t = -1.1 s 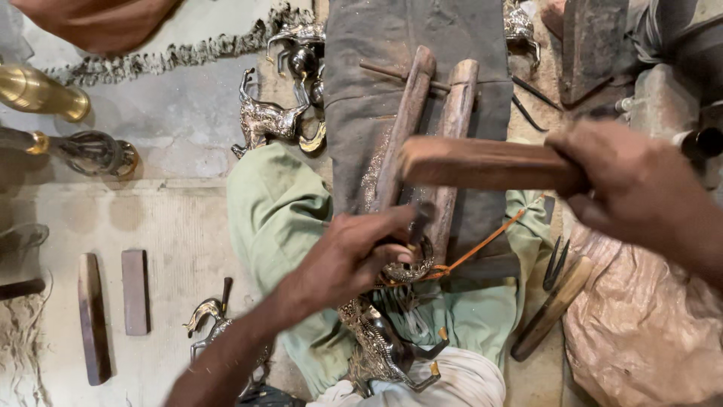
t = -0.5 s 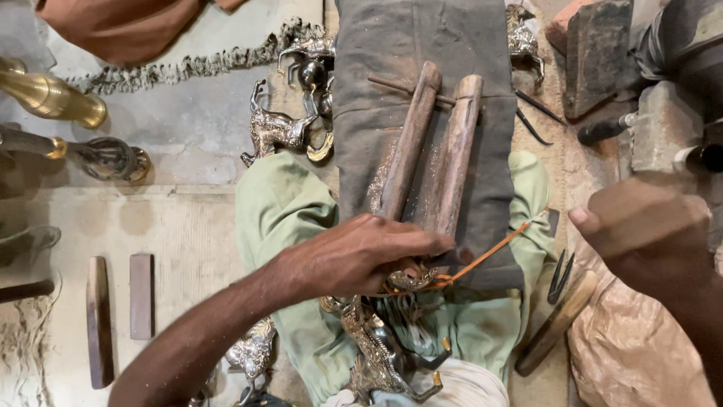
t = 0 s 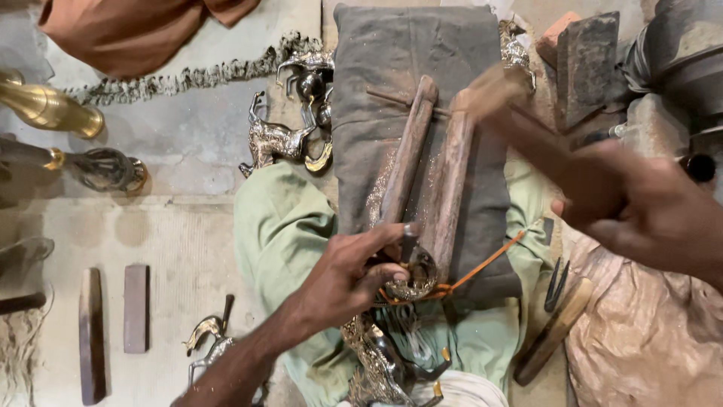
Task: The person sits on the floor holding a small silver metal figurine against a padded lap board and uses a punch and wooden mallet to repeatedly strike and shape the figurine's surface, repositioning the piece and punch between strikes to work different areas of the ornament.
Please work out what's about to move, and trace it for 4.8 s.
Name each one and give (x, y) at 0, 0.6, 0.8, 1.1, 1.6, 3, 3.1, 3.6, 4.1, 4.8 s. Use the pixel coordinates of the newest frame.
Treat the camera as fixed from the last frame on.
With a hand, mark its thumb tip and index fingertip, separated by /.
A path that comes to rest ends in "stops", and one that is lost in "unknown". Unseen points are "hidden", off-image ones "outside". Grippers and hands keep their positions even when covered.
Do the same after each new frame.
wooden mallet stick: (544, 149) (550, 173) (650, 133) (524, 229) (641, 159) (548, 207) (546, 213) (576, 238) (625, 242) (567, 247)
dark metal punch: (408, 243) (429, 246) (433, 247) (427, 249) (429, 246) (450, 250) (458, 258) (463, 268) (463, 271) (462, 275)
left hand: (399, 267)/(412, 233) (402, 264)/(435, 230) (397, 262)/(436, 230) (405, 269)/(432, 231) (408, 270)/(435, 226) (433, 271)/(461, 236) (434, 275)/(466, 241) (430, 292)/(466, 254) (428, 293)/(470, 262) (431, 288)/(473, 267)
right hand: (574, 214)/(572, 173) (574, 225)/(589, 197) (582, 234)/(595, 209) (597, 256)/(595, 212) (596, 247)/(605, 226) (552, 253)/(575, 207) (538, 251)/(563, 208) (567, 232)/(595, 212) (566, 234)/(596, 214) (567, 229)/(603, 206)

